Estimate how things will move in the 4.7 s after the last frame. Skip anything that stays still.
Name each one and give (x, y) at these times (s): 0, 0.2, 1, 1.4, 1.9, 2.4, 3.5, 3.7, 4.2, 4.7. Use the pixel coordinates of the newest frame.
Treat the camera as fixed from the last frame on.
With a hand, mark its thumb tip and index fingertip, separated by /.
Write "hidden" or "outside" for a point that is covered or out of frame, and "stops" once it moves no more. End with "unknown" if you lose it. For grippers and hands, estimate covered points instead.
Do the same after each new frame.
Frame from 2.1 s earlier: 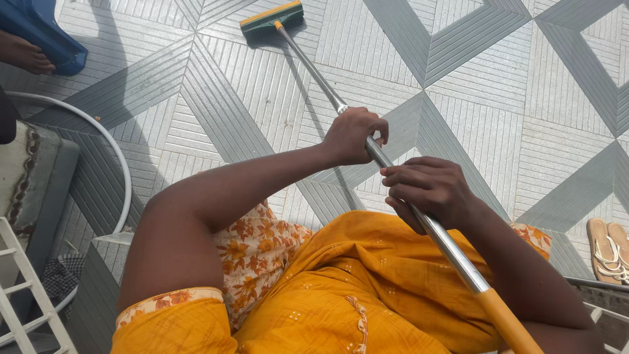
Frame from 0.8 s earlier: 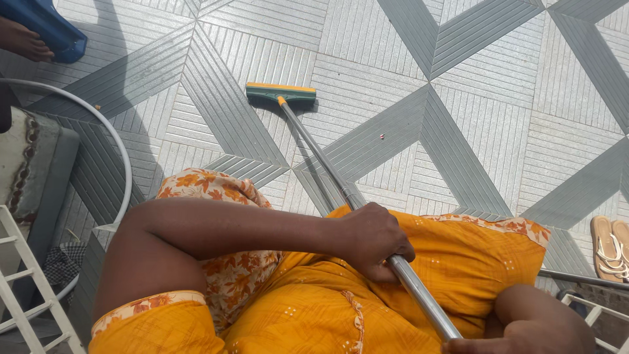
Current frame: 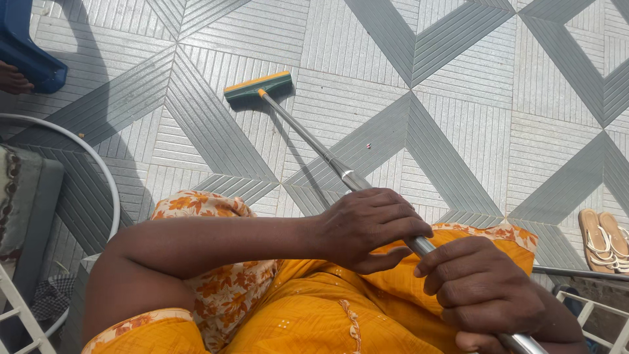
long-handled floor brush with green and yellow head: (351, 178) (319, 123) (316, 98) (283, 127) (346, 94) (326, 81) (302, 75) (312, 121) (303, 42) (323, 99)
left hand: (402, 244)/(418, 223) (379, 180)/(384, 154) (367, 142)/(348, 138) (347, 169)/(333, 162) (363, 147)/(360, 140) (341, 125)/(343, 122) (364, 155)/(347, 155) (390, 229)/(366, 222) (357, 120)/(346, 106) (377, 199)/(369, 184)
right hand: (448, 324)/(443, 303) (375, 195)/(372, 194) (354, 187)/(350, 181) (352, 213)/(344, 208) (354, 181)/(351, 177) (350, 199)/(351, 186) (346, 217)/(362, 210) (361, 314)/(385, 294) (348, 183)/(342, 151) (360, 221)/(346, 196)

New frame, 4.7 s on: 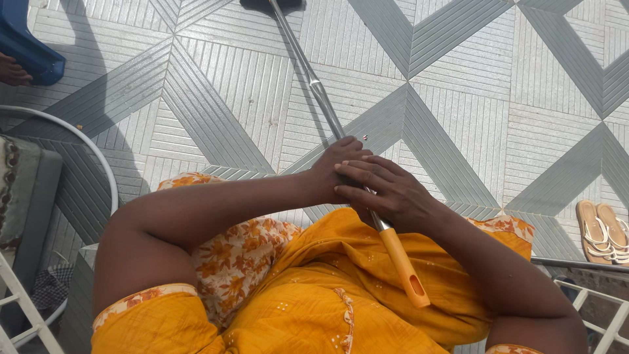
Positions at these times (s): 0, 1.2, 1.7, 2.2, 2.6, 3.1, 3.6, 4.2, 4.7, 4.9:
long-handled floor brush with green and yellow head: (316, 88) (315, 113) (301, 116) (289, 88) (291, 101) (310, 160) (288, 82) (274, 89) (269, 86) (265, 84)
left hand: (371, 189)/(364, 174) (351, 158)/(333, 154) (348, 145)/(330, 145) (327, 121)/(310, 108) (319, 136)/(308, 128) (346, 192)/(331, 185) (339, 119)/(323, 111) (331, 119)/(320, 114) (280, 84)/(265, 71) (271, 83)/(255, 67)
right hand: (352, 209)/(338, 184) (363, 262)/(379, 249) (395, 223)/(386, 220) (351, 197)/(350, 188) (352, 221)/(344, 205) (381, 311)/(371, 282) (369, 196)/(369, 190) (399, 173)/(396, 177) (371, 175)/(372, 161) (342, 170)/(340, 153)

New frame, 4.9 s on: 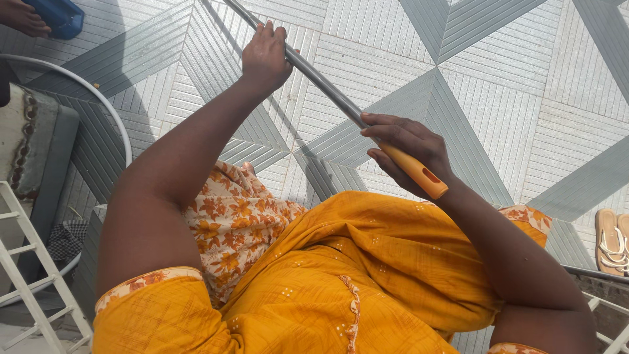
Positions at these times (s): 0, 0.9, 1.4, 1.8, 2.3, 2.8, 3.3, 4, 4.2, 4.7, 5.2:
long-handled floor brush with green and yellow head: (293, 56) (289, 69) (294, 79) (319, 90) (320, 125) (299, 73) (269, 116) (259, 95) (249, 106) (281, 72) (342, 80)
left hand: (296, 57)/(281, 37) (286, 62)/(274, 51) (286, 74)/(275, 66) (321, 76)/(307, 60) (371, 158)/(338, 157) (324, 103)/(317, 95) (307, 150)/(305, 143) (296, 141)/(289, 130) (286, 149)/(278, 139) (316, 118)/(328, 115) (367, 134)/(366, 123)
right hand: (369, 153)/(369, 135) (352, 179)/(342, 172) (368, 191)/(365, 190) (374, 211)/(367, 199) (425, 271)/(405, 258) (352, 193)/(355, 182) (387, 204)/(380, 206) (350, 196)/(348, 191) (347, 197)/(346, 194) (363, 173)/(359, 169) (378, 210)/(374, 199)

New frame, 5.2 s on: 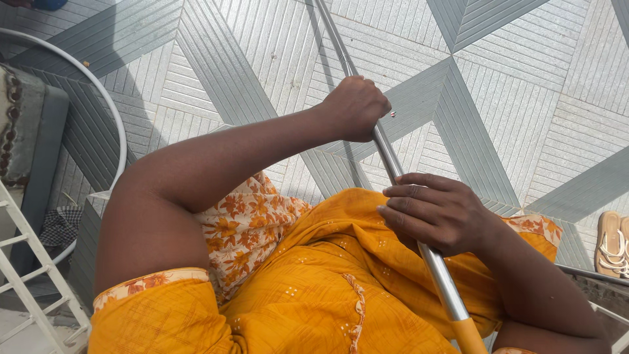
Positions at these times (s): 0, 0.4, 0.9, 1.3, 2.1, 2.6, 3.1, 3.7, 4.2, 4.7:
long-handled floor brush with green and yellow head: (351, 74) (339, 193) (338, 113) (342, 125) (346, 84) (359, 172) (355, 115) (350, 105) (350, 113) (352, 158)
left hand: (374, 130)/(373, 117) (373, 253)/(369, 240) (379, 162)/(368, 162) (391, 168)/(377, 168) (367, 133)/(373, 128) (389, 224)/(395, 215) (391, 178)/(404, 170) (376, 159)/(382, 153) (382, 171)/(386, 160) (396, 216)/(394, 202)
right hand: (385, 222)/(381, 210) outside/(435, 343) (401, 265)/(386, 244) (411, 289)/(409, 275) (376, 213)/(365, 195) (407, 323)/(389, 300) (390, 238)/(384, 210) (382, 210)/(375, 187) (381, 206)/(371, 195) (393, 255)/(386, 239)

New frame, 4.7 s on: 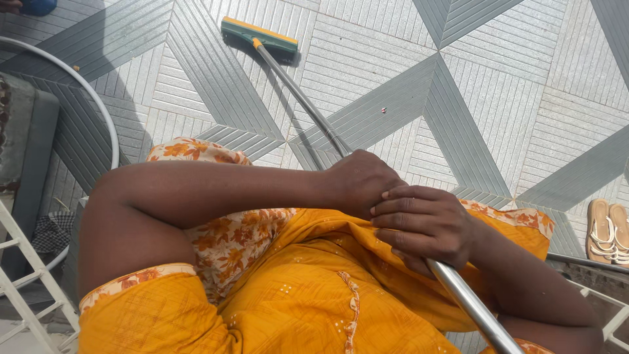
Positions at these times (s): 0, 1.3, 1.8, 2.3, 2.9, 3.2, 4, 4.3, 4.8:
long-handled floor brush with green and yellow head: (345, 151) (351, 151) (316, 142) (382, 133) (320, 127) (307, 123) (320, 82) (310, 73) (319, 79)
left hand: (390, 208)/(388, 195) (390, 211)/(383, 194) (363, 198)/(357, 186) (375, 143)/(379, 132) (308, 116)/(309, 107) (292, 116)/(294, 105) (304, 73)/(303, 66) (305, 62)/(293, 48) (309, 76)/(303, 54)
right hand: (388, 242)/(380, 227) (380, 235)/(371, 220) (376, 216)/(364, 200) (381, 194)/(387, 179) (350, 208)/(339, 190) (333, 199)/(327, 185) (359, 194)/(357, 170) (362, 198)/(359, 178) (368, 178)/(360, 167)

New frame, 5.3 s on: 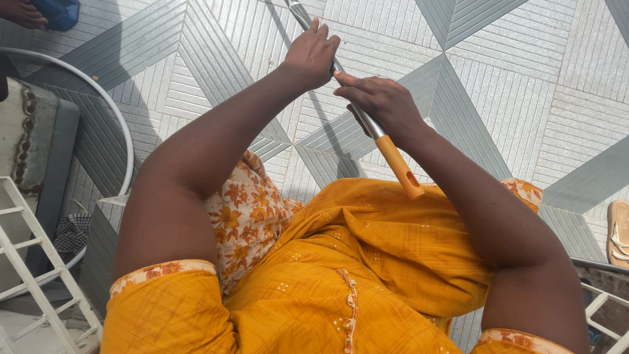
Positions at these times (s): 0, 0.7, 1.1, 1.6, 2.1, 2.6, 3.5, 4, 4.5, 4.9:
long-handled floor brush with green and yellow head: (300, 13) (308, 35) (311, 42) (304, 43) (299, 39) (303, 42) (311, 45) (290, 108) (318, 68) (342, 60)
left hand: (331, 68)/(328, 47) (334, 94)/(329, 76) (332, 103)/(326, 88) (324, 96)/(324, 83) (319, 94)/(322, 77) (322, 92)/(321, 81) (347, 116)/(347, 101) (345, 181)/(337, 167) (347, 147)/(350, 140) (356, 139)/(354, 131)
right hand: (348, 108)/(338, 95) (349, 143)/(347, 126) (350, 151)/(349, 134) (339, 156)/(337, 137) (335, 153)/(332, 134) (345, 152)/(342, 140) (348, 161)/(346, 144) (355, 231)/(344, 213) (359, 188)/(352, 171) (361, 178)/(357, 164)

